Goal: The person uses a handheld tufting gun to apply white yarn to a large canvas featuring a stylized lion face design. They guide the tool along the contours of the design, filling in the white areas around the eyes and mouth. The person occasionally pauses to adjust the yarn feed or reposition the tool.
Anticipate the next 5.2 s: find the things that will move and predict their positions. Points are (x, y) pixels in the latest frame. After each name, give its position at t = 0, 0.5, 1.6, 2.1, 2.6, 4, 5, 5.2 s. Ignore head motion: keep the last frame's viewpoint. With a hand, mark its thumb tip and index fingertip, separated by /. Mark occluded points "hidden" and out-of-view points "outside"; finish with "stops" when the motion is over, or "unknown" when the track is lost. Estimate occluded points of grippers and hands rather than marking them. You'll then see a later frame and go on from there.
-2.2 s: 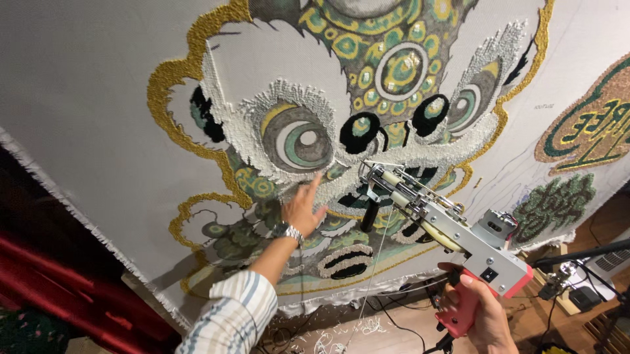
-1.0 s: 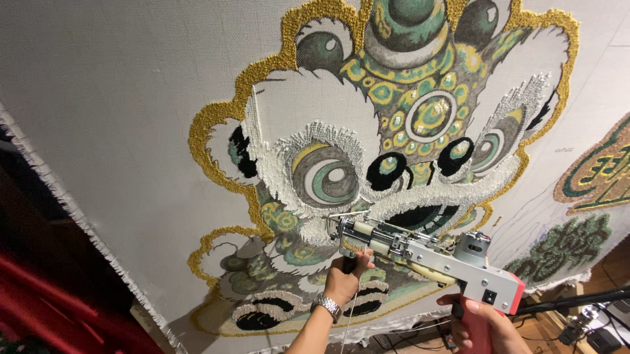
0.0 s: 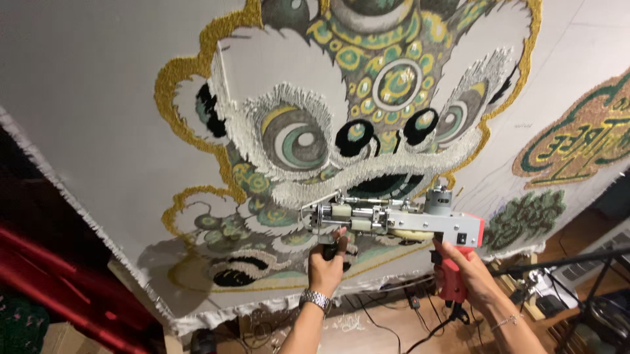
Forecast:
tufting gun with red handle: (408, 222) (405, 225) (332, 261) (354, 261) (390, 252) (336, 228) (366, 193) (370, 194)
white yarn strand: (332, 305) (316, 308) (255, 332) (278, 323) (301, 307) (458, 161) (301, 276) (303, 270)
left hand: (345, 240)/(344, 232) (335, 238)/(338, 234) (267, 272)/(269, 263) (289, 260)/(294, 258) (316, 242)/(321, 240) (287, 219)/(286, 223) (300, 200)/(305, 201) (303, 203)/(308, 203)
right hand: (447, 245)/(441, 256) (452, 249)/(431, 249) (392, 295)/(368, 292) (428, 321)/(383, 302) (362, 305)/(355, 290) (487, 96)/(477, 102) (446, 240)/(436, 222) (427, 249)/(410, 233)

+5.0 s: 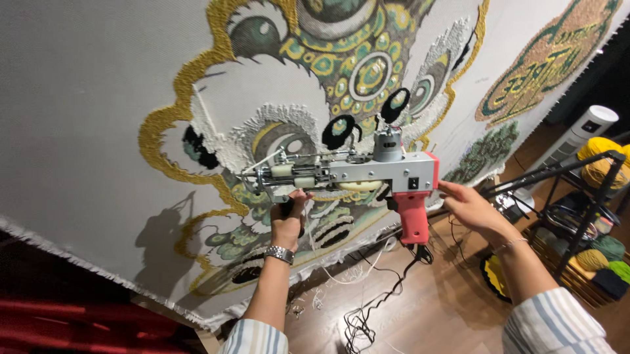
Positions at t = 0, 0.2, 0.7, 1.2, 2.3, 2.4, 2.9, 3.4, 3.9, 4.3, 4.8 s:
tufting gun with red handle: (362, 173) (369, 175) (381, 184) (390, 190) (339, 163) (337, 163) (328, 159) (299, 162) (302, 161) (299, 158) (296, 158)
white yarn strand: (320, 261) (320, 255) (314, 261) (306, 263) (276, 246) (276, 247) (278, 241) (270, 236) (271, 231) (274, 227) (272, 223)
left hand: (302, 194)/(306, 191) (306, 195)/(309, 192) (314, 198)/(313, 199) (315, 201)/(316, 204) (284, 171)/(283, 175) (283, 171)/(282, 174) (276, 165)/(277, 170) (262, 161)/(261, 168) (255, 161)/(247, 178) (248, 163)/(244, 172) (241, 160)/(238, 170)
right hand: (440, 200)/(428, 184) (431, 216)/(411, 203) (407, 214)/(397, 223) (419, 220)/(400, 234) (354, 198)/(352, 204) (352, 197)/(351, 202) (334, 193)/(337, 198) (299, 200)/(308, 205) (303, 202)/(306, 203) (298, 197)/(307, 209) (294, 200)/(300, 209)

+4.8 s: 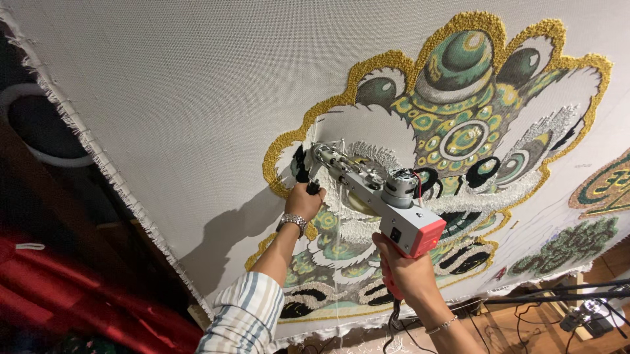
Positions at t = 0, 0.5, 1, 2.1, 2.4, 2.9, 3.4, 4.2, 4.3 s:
tufting gun with red handle: (379, 201) (380, 193) (386, 187) (389, 177) (391, 173) (392, 171) (392, 171) (398, 177) (403, 176)
white yarn strand: (338, 256) (345, 256) (344, 250) (354, 244) (368, 244) (380, 246) (377, 209) (385, 216) (386, 222)
left hand: (324, 191)/(317, 199) (325, 182)/(317, 190) (324, 178)/(315, 186) (325, 170)/(317, 177) (325, 166)/(317, 172) (325, 163)/(318, 172) (325, 161)/(317, 169) (333, 161)/(324, 169) (342, 163)/(333, 170)
right hand: (377, 240)/(380, 250) (378, 228)/(382, 240) (381, 225)/(382, 229) (384, 215)/(387, 221) (385, 211)/(387, 218) (384, 207)/(386, 214) (383, 208)/(385, 214) (391, 212)/(390, 213) (397, 215)/(393, 213)

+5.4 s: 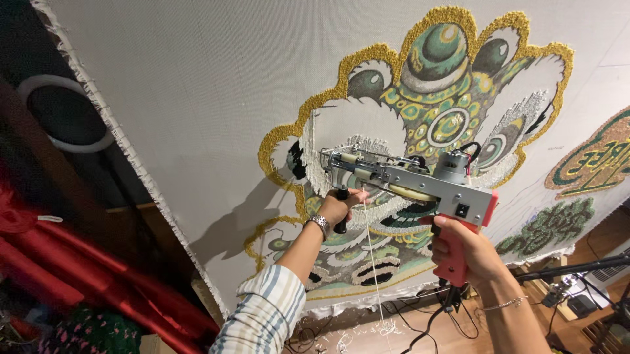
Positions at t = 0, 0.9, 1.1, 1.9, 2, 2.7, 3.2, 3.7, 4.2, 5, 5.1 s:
tufting gun with red handle: (421, 185) (411, 182) (406, 180) (376, 184) (375, 183) (375, 175) (376, 170) (380, 164) (383, 159) (383, 151) (384, 150)
white yarn strand: (371, 251) (366, 258) (364, 254) (366, 238) (366, 236) (371, 220) (371, 217) (376, 218) (376, 182) (366, 206) (368, 184)
left hand: (364, 194)/(367, 195) (356, 197)/(357, 202) (354, 194)/(355, 198) (314, 185)/(307, 188) (311, 184)/(304, 185) (310, 176)/(299, 171) (309, 172)/(300, 168) (310, 167)/(304, 169) (312, 162)/(306, 163) (310, 155)/(304, 156) (309, 153)/(303, 155)
right hand: (440, 220)/(422, 222) (425, 210)/(409, 216) (418, 208)/(404, 214) (377, 214)/(377, 220) (373, 212)/(376, 220) (373, 202)/(377, 212) (374, 200)/(375, 206) (377, 194)/(379, 203) (379, 190)/(380, 200) (379, 181)/(380, 189) (379, 180)/(380, 189)

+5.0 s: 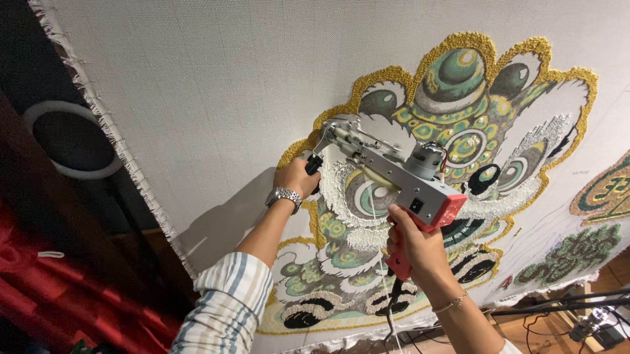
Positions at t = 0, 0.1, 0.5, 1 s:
tufting gun with red handle: (397, 175) (398, 174) (402, 175) (432, 178)
white yarn strand: (377, 231) (379, 208) (396, 200) (372, 238)
left hand: (318, 176)/(312, 177) (318, 175)/(311, 176) (320, 173)/(312, 178) (373, 185)/(370, 177)
right hand: (393, 209)/(395, 217) (393, 208)/(394, 217) (396, 208)/(394, 217) (444, 221)/(428, 219)

